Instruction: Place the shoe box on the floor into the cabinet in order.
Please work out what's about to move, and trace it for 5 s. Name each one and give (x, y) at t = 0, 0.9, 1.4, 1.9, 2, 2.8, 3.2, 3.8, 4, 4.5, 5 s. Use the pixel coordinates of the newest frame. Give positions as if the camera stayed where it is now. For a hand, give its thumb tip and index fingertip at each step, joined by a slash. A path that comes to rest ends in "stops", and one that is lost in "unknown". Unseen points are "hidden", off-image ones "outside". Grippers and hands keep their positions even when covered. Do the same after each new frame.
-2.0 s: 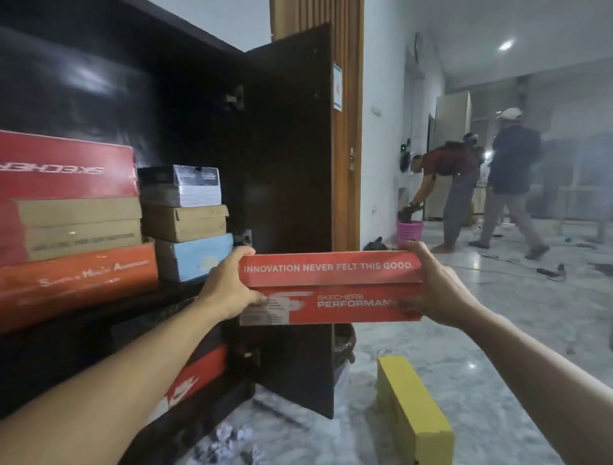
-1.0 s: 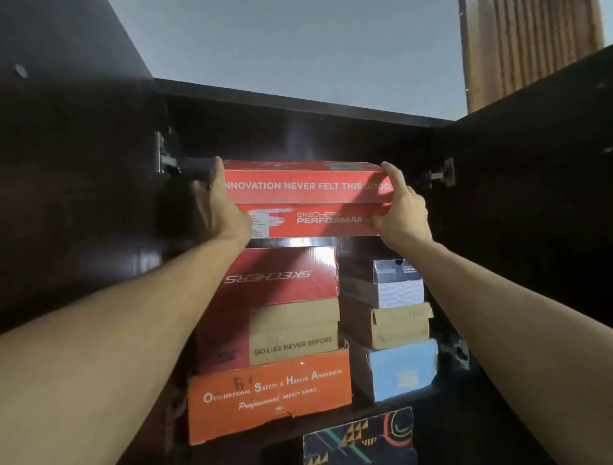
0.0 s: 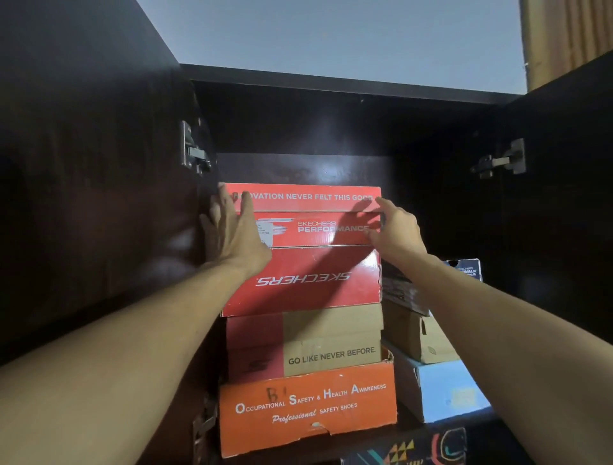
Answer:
yellow Lace Lynelle shoe box: hidden hidden hidden hidden hidden hidden hidden hidden hidden outside (430, 128)
left hand: (260, 245)/(244, 192) outside unknown
right hand: (368, 232)/(370, 203) outside unknown

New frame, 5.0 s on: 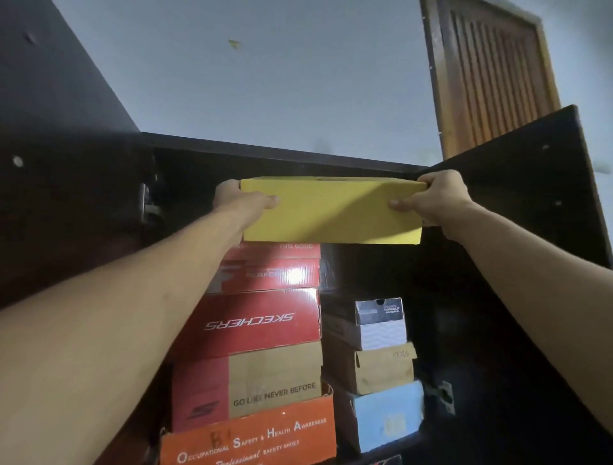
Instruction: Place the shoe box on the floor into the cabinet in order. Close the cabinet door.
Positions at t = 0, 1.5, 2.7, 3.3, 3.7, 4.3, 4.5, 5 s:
yellow Lace Lynelle shoe box: (331, 210) (248, 211) (253, 213) stops
dark wooden cabinet door: (527, 326) (527, 326) (538, 403) (545, 448) outside (415, 422) (396, 408) (381, 393)
left hand: (282, 198)/(263, 193) (193, 231)/(175, 235) outside outside outside outside outside outside
right hand: (386, 205)/(407, 194) (305, 222)/(313, 223) outside outside outside outside/(415, 434) outside/(390, 405) (343, 446)/(364, 390)

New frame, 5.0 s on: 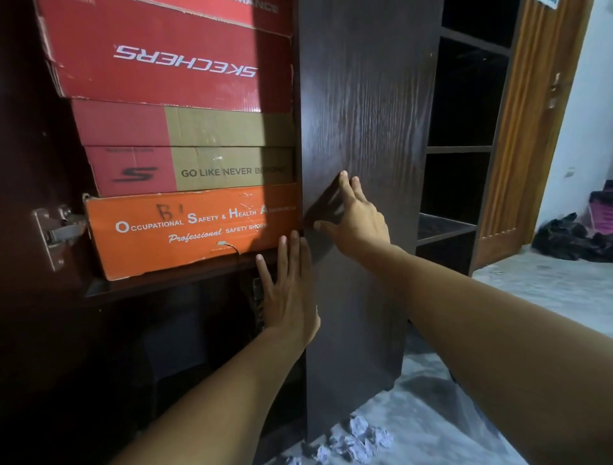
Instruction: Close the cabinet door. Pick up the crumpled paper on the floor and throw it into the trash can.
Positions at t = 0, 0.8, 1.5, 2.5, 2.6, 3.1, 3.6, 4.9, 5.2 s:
dark wooden cabinet door: (364, 173) (372, 137) stops
dark wooden cabinet door: (24, 288) (24, 288) outside (205, 146) (200, 143) (196, 168) (190, 173) (221, 359) (221, 359)
trash can with black liner: (469, 393) (469, 393) (469, 393) (469, 393) (469, 393) (469, 393) hidden (504, 361) (501, 372)

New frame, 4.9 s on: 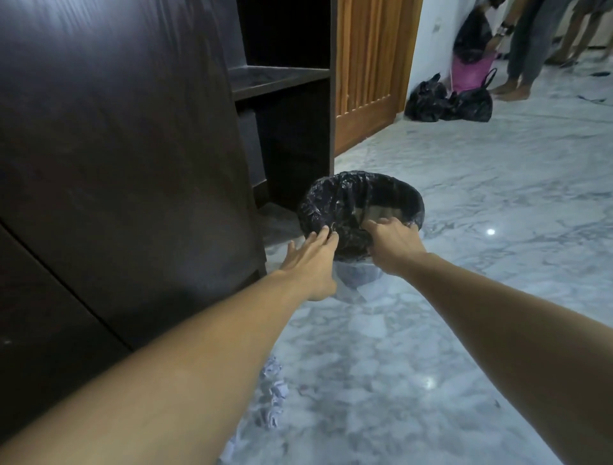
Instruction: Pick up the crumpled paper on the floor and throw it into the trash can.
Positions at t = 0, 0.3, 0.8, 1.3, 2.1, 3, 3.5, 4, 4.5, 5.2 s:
trash can with black liner: (360, 222) (357, 234) (357, 276) (362, 271) (354, 274) stops
bunch of crumpled paper: hidden hidden hidden hidden outside outside outside (204, 321) (351, 273) hidden
bunch of crumpled paper: hidden hidden hidden hidden outside outside outside (270, 292) (388, 261) hidden
left hand: (330, 278)/(333, 227) (321, 286)/(322, 230) (302, 350)/(311, 282) (285, 364)/(285, 292) outside outside outside (195, 336)/(202, 318) (359, 254)/(344, 230) (221, 333)/(209, 318)
right hand: (377, 245)/(366, 225) (380, 260)/(367, 238) (381, 341)/(367, 310) (337, 344)/(338, 303) outside/(215, 427) outside outside (265, 304)/(260, 282) (396, 236)/(395, 223) (263, 335)/(267, 318)

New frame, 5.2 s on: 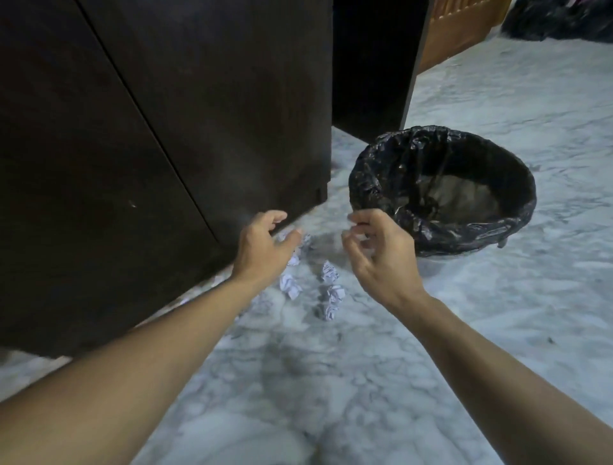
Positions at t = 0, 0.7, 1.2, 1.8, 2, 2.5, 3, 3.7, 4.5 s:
bunch of crumpled paper: (194, 313) (194, 313) (211, 305) (220, 311) (219, 314) (226, 313) (234, 293) (412, 143) hidden
bunch of crumpled paper: (326, 290) (326, 290) (294, 282) (304, 296) (307, 299) (308, 301) (299, 263) (487, 143) hidden
left hand: (298, 230)/(286, 216) (226, 329)/(171, 314) (245, 318)/(214, 284) (232, 320)/(211, 299) (228, 324)/(216, 311) (230, 317)/(230, 304) (239, 294)/(235, 290) (426, 138)/(420, 136) (310, 191)/(305, 189)
right hand: (345, 231)/(348, 218) (297, 320)/(314, 257) (276, 309)/(274, 285) (296, 311)/(298, 308) (298, 313)/(300, 308) (302, 314)/(300, 307) (294, 271)/(290, 266) (477, 140)/(473, 134) (373, 179)/(367, 163)

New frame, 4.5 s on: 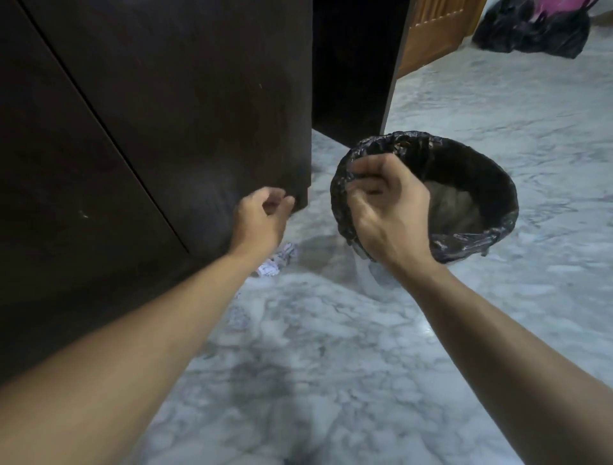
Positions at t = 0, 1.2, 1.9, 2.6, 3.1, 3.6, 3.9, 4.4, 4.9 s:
bunch of crumpled paper: (235, 314) (232, 280) (234, 266) (258, 249) (257, 268) (246, 274) (270, 212) (408, 144) hidden
bunch of crumpled paper: (278, 259) (267, 258) (286, 272) (304, 263) (305, 265) (298, 254) (306, 206) (456, 162) hidden
left hand: (291, 198)/(285, 196) (253, 292)/(230, 254) (253, 280)/(251, 263) (263, 270)/(268, 238) (260, 275)/(266, 265) (252, 276)/(261, 265) (279, 219)/(283, 203) (429, 165)/(417, 139) (410, 210)/(370, 173)
right hand: (359, 188)/(353, 170) (252, 273)/(259, 232) (275, 273)/(270, 258) (294, 267)/(290, 252) (299, 277)/(294, 260) (286, 270)/(277, 248) (296, 215)/(289, 181) (445, 158)/(467, 134) (449, 214)/(484, 186)

